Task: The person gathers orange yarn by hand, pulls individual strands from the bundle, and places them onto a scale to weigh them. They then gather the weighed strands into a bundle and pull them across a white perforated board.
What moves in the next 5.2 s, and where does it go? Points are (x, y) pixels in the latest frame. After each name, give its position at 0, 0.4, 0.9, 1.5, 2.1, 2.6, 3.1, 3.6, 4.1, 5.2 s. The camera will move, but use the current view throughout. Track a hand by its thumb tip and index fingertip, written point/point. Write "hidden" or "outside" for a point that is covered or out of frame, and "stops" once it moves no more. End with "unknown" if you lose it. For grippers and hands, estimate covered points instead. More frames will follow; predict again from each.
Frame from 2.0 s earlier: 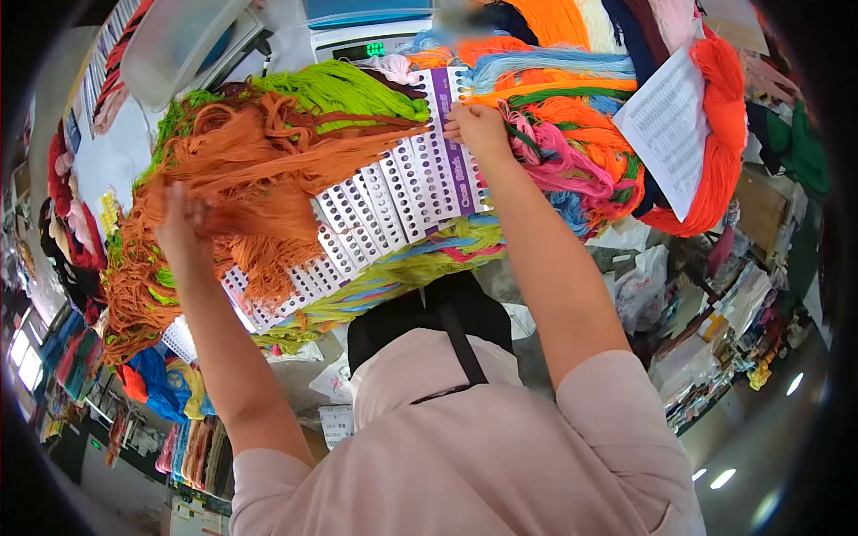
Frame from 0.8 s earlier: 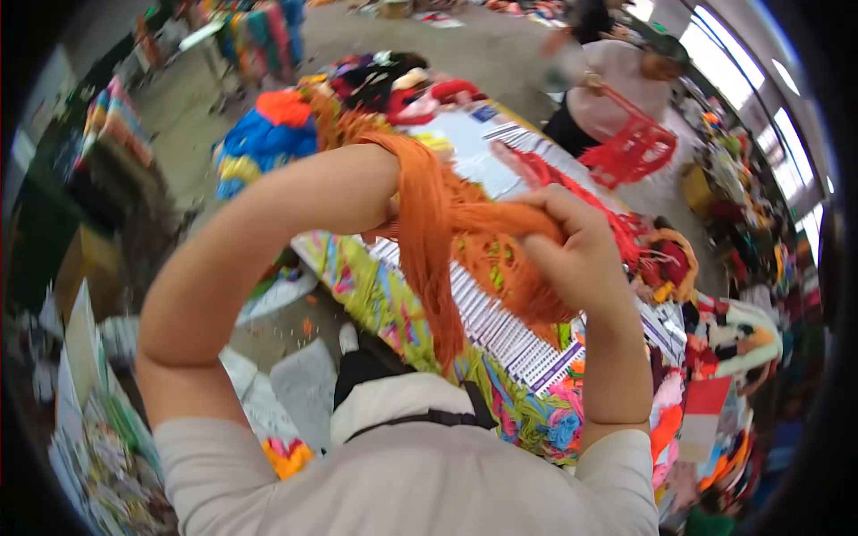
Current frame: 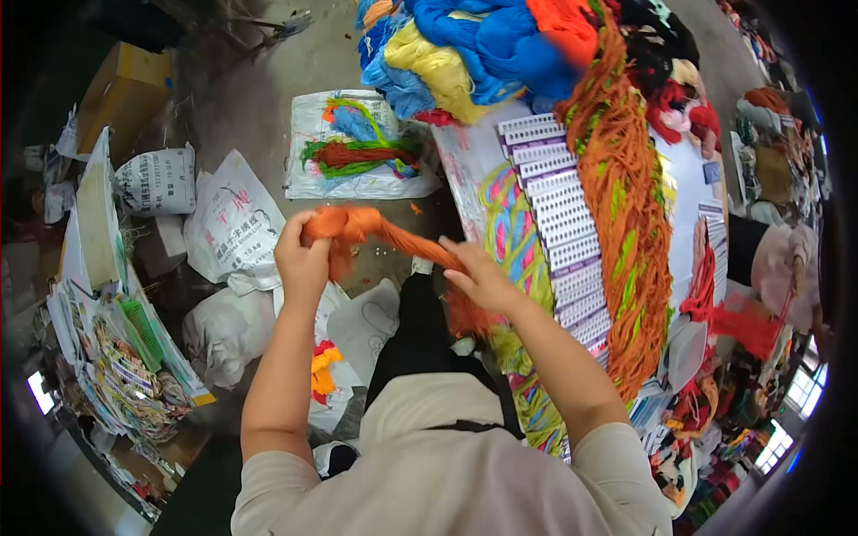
rust-orange yarn bundle: (382, 234) (336, 121) (377, 136) stops
neon orange yarn skein: hidden hidden hidden hidden (576, 530) (575, 532) (577, 519) (606, 495) (609, 488) (604, 500)
left hand: (322, 233)/(316, 214) (328, 127)/(326, 116) (414, 192)/(413, 194) (395, 236)/(394, 240) (534, 409)/(533, 405) (545, 436)/(547, 430) (582, 535)/(603, 523) (612, 498)/(619, 493) (616, 489)/(622, 486) (628, 496)/(622, 498)
right hand: (450, 272)/(447, 248) (481, 177)/(484, 154) (480, 184)/(481, 160) (558, 345)/(572, 322) (577, 528)/outside outside outside/(580, 522) (593, 523)/(618, 520) (600, 518)/(609, 517) (610, 530)/(619, 524)

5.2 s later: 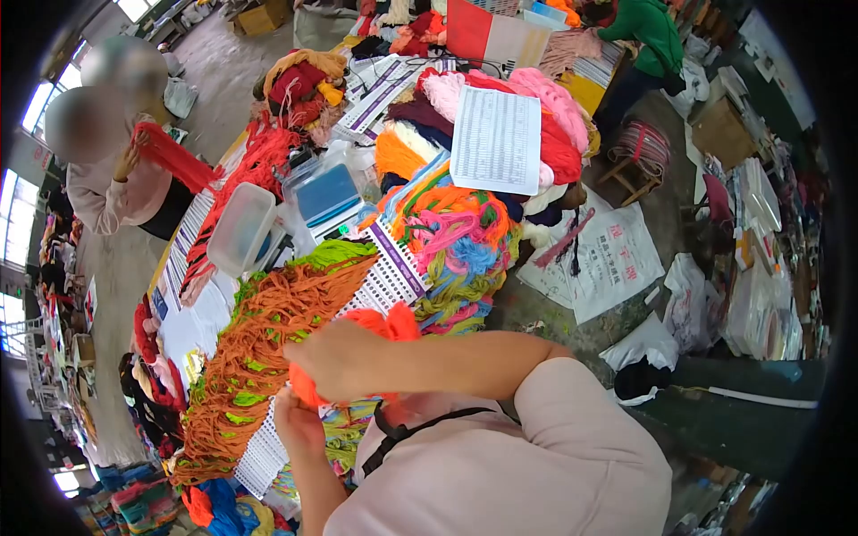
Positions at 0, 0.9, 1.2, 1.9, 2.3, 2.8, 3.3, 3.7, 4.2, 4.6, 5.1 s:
neon orange yarn skein: (342, 351) (162, 449) (127, 469) (206, 485) (225, 504) (217, 503) (212, 498) stops
right hand: (323, 382)/(308, 362) (307, 440)/(291, 409) (345, 401)/(334, 375) (219, 474)/(216, 472) (237, 497)/(240, 495) (237, 502)/(242, 501) (235, 498)/(236, 498) (234, 492)/(236, 492) (235, 491)/(237, 492) (236, 491)/(239, 490) (237, 501)/(237, 491)

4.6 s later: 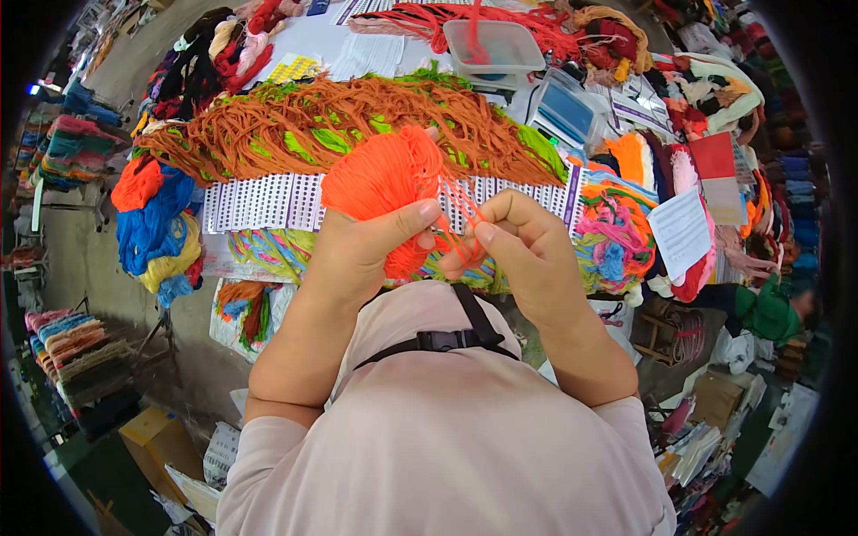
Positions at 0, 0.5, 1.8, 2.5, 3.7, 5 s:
neon orange yarn skein: (383, 184) (406, 195) (402, 210) (394, 209) (390, 192) (308, 205)
small bunch of neon orange strands: (464, 218) (490, 221) (493, 234) (495, 208) (485, 219) (474, 199)
left hand: (438, 206)/(425, 143) (431, 198)/(438, 151) (452, 240)/(449, 162) (437, 241)/(443, 166) (441, 208)/(442, 171) (296, 224)/(359, 218)
right hand: (481, 228)/(476, 229) (463, 240)/(460, 226) (478, 259)/(477, 259) (510, 234)/(499, 229) (462, 252)/(462, 250) (542, 247)/(538, 235)

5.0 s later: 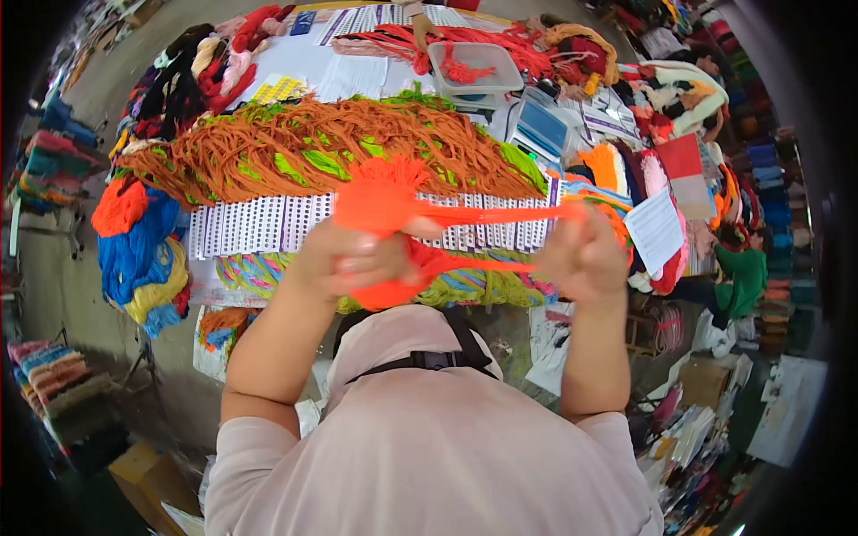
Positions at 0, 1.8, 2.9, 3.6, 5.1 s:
neon orange yarn skein: (379, 221) (528, 121) (479, 149) (479, 132) (436, 140)
small bunch of neon orange strands: (516, 214) (554, 116) (551, 123) (547, 114) (498, 149)
left hand: (368, 239)/(429, 233) (527, 102)/(527, 130) (459, 144)/(464, 143) (476, 126)/(498, 114) (465, 155)/(478, 120)
right hand: (574, 250)/(571, 241) (573, 137)/(571, 139) (568, 152)/(561, 161) (512, 146)/(505, 136) (495, 163)/(499, 170)

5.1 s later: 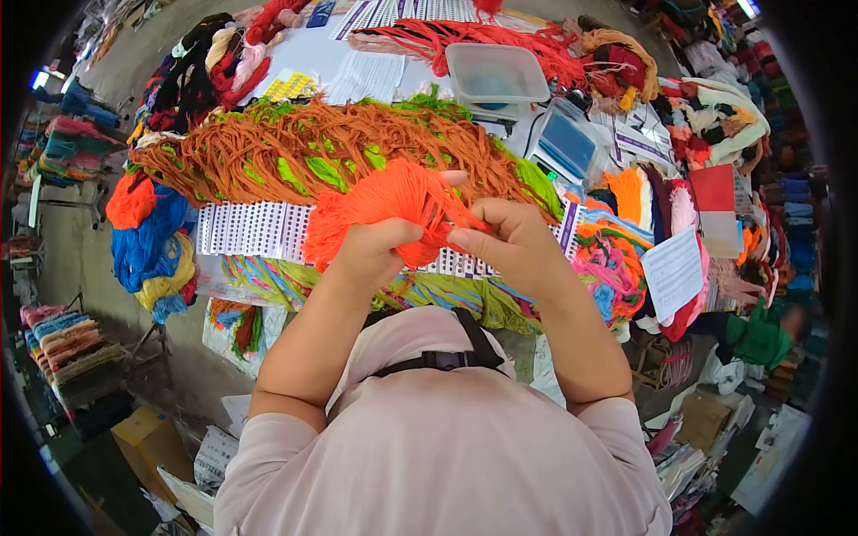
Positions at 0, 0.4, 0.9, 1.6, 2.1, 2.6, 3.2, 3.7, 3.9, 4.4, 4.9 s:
neon orange yarn skein: (389, 208) (349, 205) (281, 174) (475, 172) (487, 172) (486, 168) (489, 153) (431, 192) (406, 210) (376, 229) (356, 219)
small bunch of neon orange strands: (466, 218) (589, 169) (681, 241) (630, 117) (584, 146) (585, 147) (600, 133) (501, 216) (491, 242) (475, 246) (451, 194)
left hand: (416, 233)/(448, 177) (230, 205)/(233, 223) (181, 139)/(214, 97) (465, 200)/(477, 207) (469, 180)/(475, 187) (465, 185)/(475, 183) (494, 182)/(506, 181) (494, 206)/(492, 173) (474, 235)/(480, 189) (403, 239)/(448, 229) (371, 204)/(395, 191)
right hand: (458, 237)/(464, 244) (652, 172)/(654, 182) (713, 231)/(708, 226) (688, 100)/(686, 97) (596, 193)/(587, 196) (598, 180)/(587, 186) (592, 150)/(589, 151) (509, 226)/(501, 226) (496, 244)/(487, 246) (490, 285)/(478, 298) (467, 192)/(457, 200)

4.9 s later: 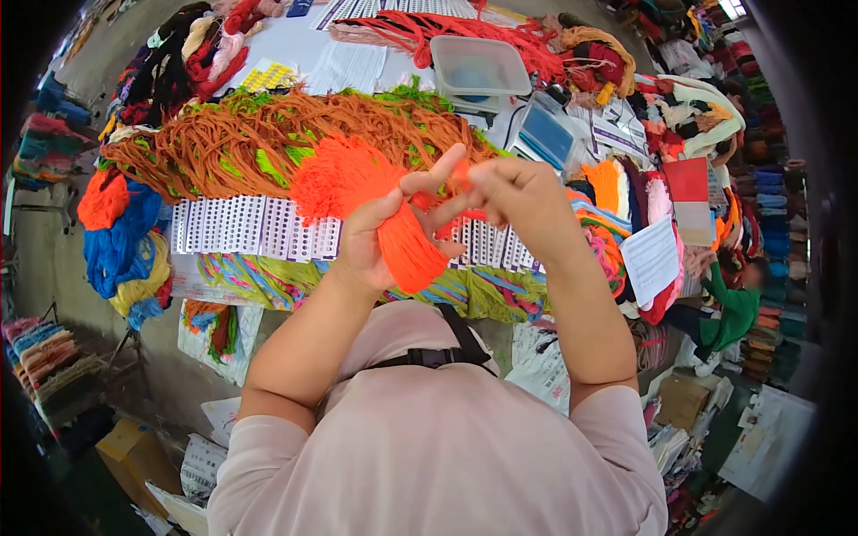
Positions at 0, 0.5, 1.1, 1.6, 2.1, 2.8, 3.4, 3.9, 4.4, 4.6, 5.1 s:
neon orange yarn skein: (375, 204) (391, 194) (403, 187) (443, 173) (378, 178) (429, 136) (474, 161) (476, 163) (473, 160) (472, 160) (466, 143)
small bunch of neon orange strands: (464, 181) (471, 190) (480, 201) (520, 211) (569, 182) (668, 198) (581, 124) (560, 144) (561, 142) (559, 140) (580, 127)
left hand: (390, 188)/(419, 175) (422, 178)/(474, 155) (456, 205)/(477, 171) (494, 202)/(512, 164) (260, 173)/(264, 127) (392, 76)/(394, 83) (466, 169)/(472, 183) (472, 175)/(475, 172) (460, 167)/(469, 168) (458, 169)/(467, 170) (477, 154)/(487, 149)
right hand: (482, 179)/(470, 187) (454, 218)/(456, 207) (474, 214)/(477, 202) (522, 224)/(525, 228) (650, 195)/(648, 190) (735, 166)/(729, 159) (619, 124)/(619, 128) (577, 180)/(570, 184) (572, 172)/(566, 176) (571, 173)/(566, 176) (563, 145)/(554, 146)

